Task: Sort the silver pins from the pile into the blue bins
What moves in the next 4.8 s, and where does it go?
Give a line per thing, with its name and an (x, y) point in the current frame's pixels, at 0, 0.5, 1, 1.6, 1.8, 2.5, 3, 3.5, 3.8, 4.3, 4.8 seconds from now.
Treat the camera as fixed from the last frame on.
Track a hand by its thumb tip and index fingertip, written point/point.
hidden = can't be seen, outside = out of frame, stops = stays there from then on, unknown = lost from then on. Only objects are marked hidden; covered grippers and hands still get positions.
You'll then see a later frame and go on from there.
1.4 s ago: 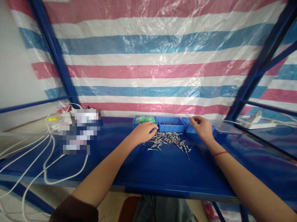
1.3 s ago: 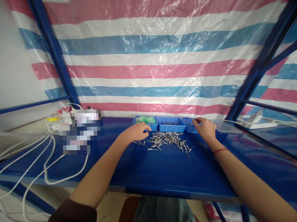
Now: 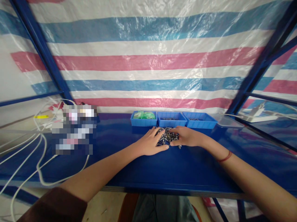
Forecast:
silver pin: hidden hidden (168, 127) (164, 125) (164, 126) (174, 115) hidden hidden hidden hidden hidden
silver pin: hidden hidden hidden hidden hidden hidden hidden (161, 127) (163, 122) (162, 120) (189, 109)
left hand: (167, 148)/(165, 130) (170, 139)/(168, 132) (167, 130)/(167, 130) (162, 126)/(164, 126) (162, 126)/(164, 125) (161, 127)/(164, 122) (160, 137)/(162, 136) (160, 129)/(161, 128) (161, 124)/(161, 121) (160, 122)/(160, 120) (158, 129)/(161, 129)
right hand: (171, 144)/(168, 137) (170, 135)/(170, 134) (169, 129)/(169, 130) (164, 128)/(163, 131) (165, 129)/(164, 131) (177, 115)/(178, 116) (184, 112)/(185, 108) (161, 128)/(162, 131) (164, 122)/(164, 128) (164, 122)/(163, 123) (192, 111)/(191, 112)

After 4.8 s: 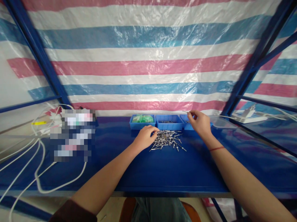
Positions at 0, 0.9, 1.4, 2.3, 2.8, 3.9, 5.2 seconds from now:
silver pin: hidden (163, 128) (161, 127) (168, 120) hidden hidden hidden
left hand: (157, 132)/(160, 133) (161, 130)/(164, 130) (161, 127)/(160, 125) (159, 128)/(159, 126) (167, 145)/(168, 136) (165, 136)/(166, 132) (169, 145)/(167, 133)
right hand: (189, 114)/(188, 115) (164, 130)/(162, 133) (161, 132)/(160, 134) (172, 119)/(170, 120) (181, 124)/(177, 122) (166, 131)/(163, 130) (188, 117)/(189, 119)

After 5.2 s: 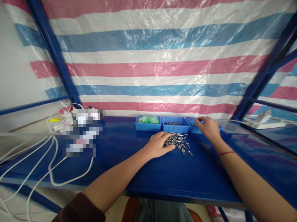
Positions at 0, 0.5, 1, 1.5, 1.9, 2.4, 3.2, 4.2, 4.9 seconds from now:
silver pin: hidden hidden hidden (168, 133) (167, 130) (168, 129) (184, 117) hidden hidden
left hand: (175, 147)/(173, 135) (169, 141)/(170, 134) (166, 140)/(170, 134) (169, 134)/(170, 133) (166, 129)/(167, 132) (169, 129)/(169, 132) (170, 138)/(171, 134) (170, 139)/(171, 133) (170, 134)/(172, 135)
right hand: (196, 120)/(196, 121) (172, 141)/(170, 139) (174, 140)/(171, 141) (168, 135)/(168, 136) (169, 134)/(167, 131) (170, 129)/(167, 129) (187, 120)/(186, 121) (177, 135)/(175, 138) (170, 131)/(168, 132)

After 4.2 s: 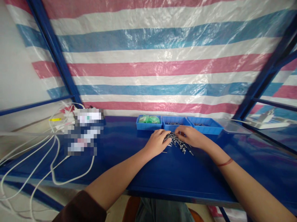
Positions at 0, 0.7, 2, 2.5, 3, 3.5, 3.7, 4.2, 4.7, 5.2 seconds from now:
silver pin: hidden hidden hidden (174, 132) (170, 130) (169, 129) (168, 130) (169, 129) (175, 121) hidden
left hand: (171, 139)/(172, 133) (171, 134)/(173, 134) (167, 140)/(170, 137) (169, 139)/(170, 135) (170, 133)/(171, 133) (170, 134)/(171, 132) (169, 134)/(170, 132) (169, 134)/(170, 133) (169, 132)/(167, 126) (170, 142)/(170, 137)
right hand: (178, 135)/(176, 138) (170, 130)/(169, 131) (175, 140)/(173, 139) (176, 133)/(175, 135) (171, 130)/(172, 131) (170, 130)/(170, 131) (170, 130)/(169, 131) (171, 130)/(170, 131) (180, 124)/(178, 125) (191, 124)/(187, 123)

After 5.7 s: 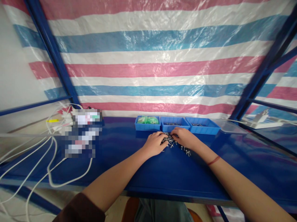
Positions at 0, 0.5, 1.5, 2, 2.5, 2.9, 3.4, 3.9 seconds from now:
left hand: (168, 142)/(169, 138) (167, 137)/(168, 132) (166, 133)/(167, 131) (170, 144)/(169, 138) (166, 138)/(167, 137) (168, 140)/(167, 139) (165, 135)/(166, 136) (166, 132)/(166, 131)
right hand: (174, 135)/(171, 137) (170, 133)/(168, 135) (168, 130)/(168, 131) (199, 121)/(199, 121) (169, 145)/(167, 143) (170, 140)/(169, 142) (169, 134)/(169, 136) (167, 132)/(165, 134)

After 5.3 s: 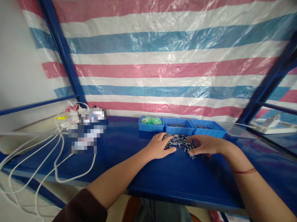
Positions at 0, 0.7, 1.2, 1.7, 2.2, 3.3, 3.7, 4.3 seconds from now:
left hand: (176, 149)/(174, 137) (173, 147)/(174, 138) (171, 140)/(171, 136) (172, 134)/(172, 133) (168, 130)/(168, 131) (164, 137)/(168, 134) (163, 135)/(167, 131) (170, 135)/(171, 133)
right hand: (190, 151)/(187, 142) (173, 141)/(174, 143) (174, 134)/(174, 134) (174, 130)/(174, 132) (172, 133)/(171, 132) (190, 129)/(188, 129) (172, 140)/(169, 140) (171, 133)/(170, 136)

